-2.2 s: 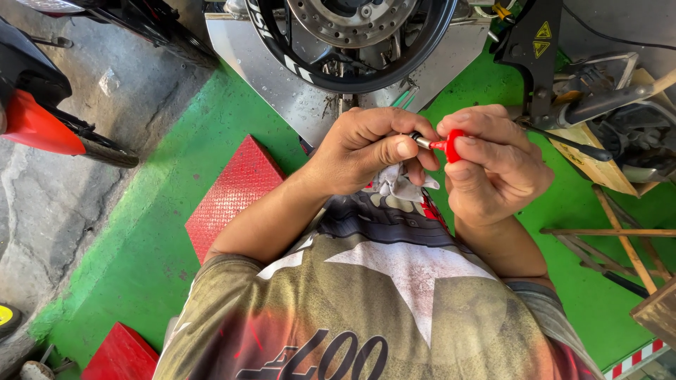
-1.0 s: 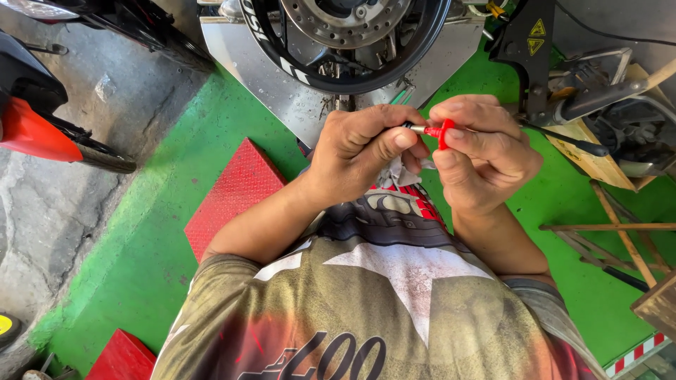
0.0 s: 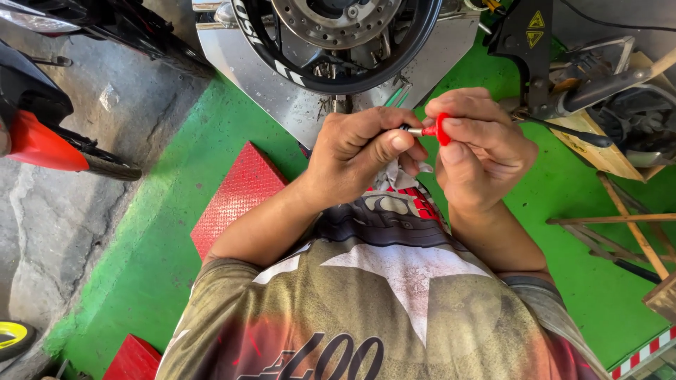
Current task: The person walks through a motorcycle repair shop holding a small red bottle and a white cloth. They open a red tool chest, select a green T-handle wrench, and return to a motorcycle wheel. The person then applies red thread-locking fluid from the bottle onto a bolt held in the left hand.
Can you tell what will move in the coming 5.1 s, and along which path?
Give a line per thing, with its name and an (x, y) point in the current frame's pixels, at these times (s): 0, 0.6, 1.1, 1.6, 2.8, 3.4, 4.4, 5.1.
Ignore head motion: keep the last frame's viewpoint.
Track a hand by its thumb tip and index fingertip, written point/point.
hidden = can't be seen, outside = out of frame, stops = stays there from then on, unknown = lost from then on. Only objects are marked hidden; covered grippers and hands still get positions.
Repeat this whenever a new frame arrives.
small red valve core tool: (439, 129) (426, 136) (432, 136) (436, 136) (432, 136) (446, 156) (443, 144) (422, 158)
black and metal tire valve stem: (411, 130) (401, 136) (407, 138) (410, 138) (407, 136) (398, 147) (398, 137) (392, 135)
white cloth: (399, 176) (391, 183) (394, 184) (394, 186) (389, 184) (380, 194) (383, 186) (380, 184)
left hand: (407, 140)/(422, 132) (396, 146)/(410, 138) (403, 147)/(415, 140) (407, 146)/(418, 142) (402, 140)/(417, 139) (390, 151)/(414, 143) (393, 144)/(407, 132) (386, 144)/(399, 133)
right hand: (446, 144)/(447, 130) (428, 156)/(430, 140) (431, 160)/(436, 142) (439, 162)/(442, 140) (433, 150)/(446, 139) (446, 174)/(462, 159) (458, 157)/(445, 128) (421, 174)/(434, 143)

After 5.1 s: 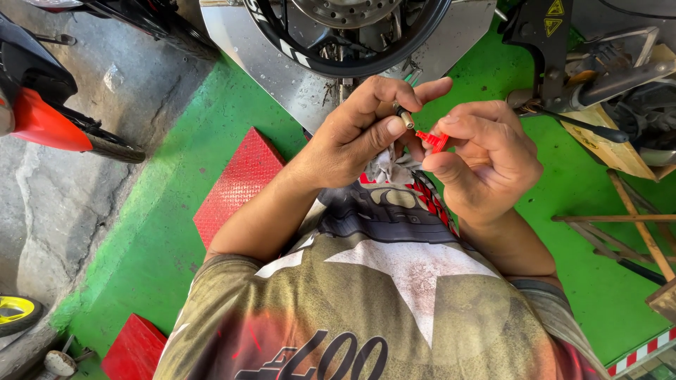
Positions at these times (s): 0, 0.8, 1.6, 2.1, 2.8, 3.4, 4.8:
small red valve core tool: (435, 141) (437, 124) (438, 147) (435, 135) hidden hidden (128, 173)
black and metal tire valve stem: (405, 116) (409, 111) (417, 136) hidden hidden hidden hidden
white cloth: (389, 168) (389, 156) hidden hidden (383, 210) (393, 248) (166, 224)
left hand: (398, 125)/(412, 114) (400, 119)/(419, 95) (414, 138)/(420, 126) (415, 132)/(419, 128) (415, 147)/(411, 171) (416, 190)/(412, 210) (124, 173)/(153, 184)
right hand: (433, 159)/(449, 127) (432, 143)/(445, 106) (451, 147)/(433, 140) (447, 135)/(432, 132) (429, 169)/(420, 164) (420, 203)/(421, 215) (129, 169)/(120, 166)

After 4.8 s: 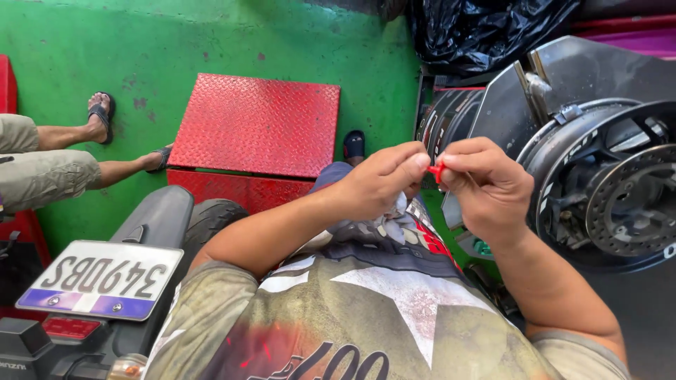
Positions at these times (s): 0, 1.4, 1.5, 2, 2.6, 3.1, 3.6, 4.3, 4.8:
small red valve core tool: (437, 170) outside outside hidden hidden hidden hidden hidden hidden
white cloth: (393, 220) outside outside outside outside outside outside outside outside
left hand: (425, 157)/(420, 182) outside outside outside unknown
right hand: (441, 168)/(446, 163) outside outside unknown

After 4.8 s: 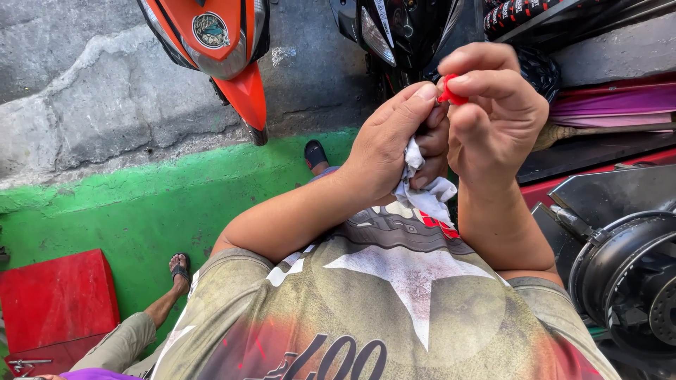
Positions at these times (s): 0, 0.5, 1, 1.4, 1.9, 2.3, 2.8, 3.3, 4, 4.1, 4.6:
small red valve core tool: (451, 91) (454, 89) (458, 93) (459, 95) (465, 99) (462, 105) (471, 112) (526, 138) (584, 223) (575, 233) (561, 256)
black and metal tire valve stem: hidden hidden hidden hidden hidden hidden hidden hidden (553, 216) (542, 223) (533, 244)
white cloth: (424, 189) (426, 189) (429, 191) (428, 192) (430, 194) (426, 195) (430, 198) (466, 216) (490, 255) (482, 261) (473, 273)
left hand: (431, 87)/(430, 123) (435, 88)/(434, 124) (437, 91)/(437, 126) (438, 93)/(439, 127) (442, 95)/(439, 131) (441, 101)/(437, 135) (449, 106)/(444, 139) (507, 129)/(491, 162) (562, 201)/(536, 225) (556, 208)/(530, 232) (550, 239)/(519, 250)
right hand: (463, 106)/(453, 86) (464, 105)/(460, 86) (472, 102)/(465, 85) (474, 103)/(466, 88) (473, 120)/(467, 98) (470, 129)/(464, 106) (476, 129)/(477, 104) (536, 155)/(531, 138) (574, 228)/(591, 227) (566, 236)/(580, 240) (553, 260)/(561, 263)

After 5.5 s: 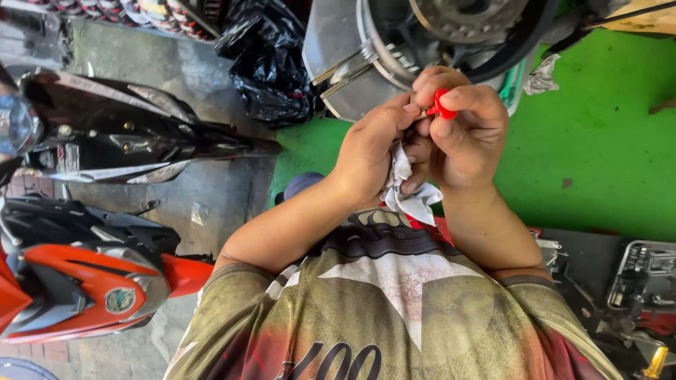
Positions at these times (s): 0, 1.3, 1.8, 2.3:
small red valve core tool: (443, 104) (580, 21) outside outside
black and metal tire valve stem: (419, 115) (542, 34) outside outside
white cloth: (408, 192) (497, 101) (665, 107) outside
left hand: (412, 107)/(418, 131) (543, 28)/(538, 50) outside outside
right hand: (438, 122)/(446, 105) (565, 42)/(595, 10) outside outside

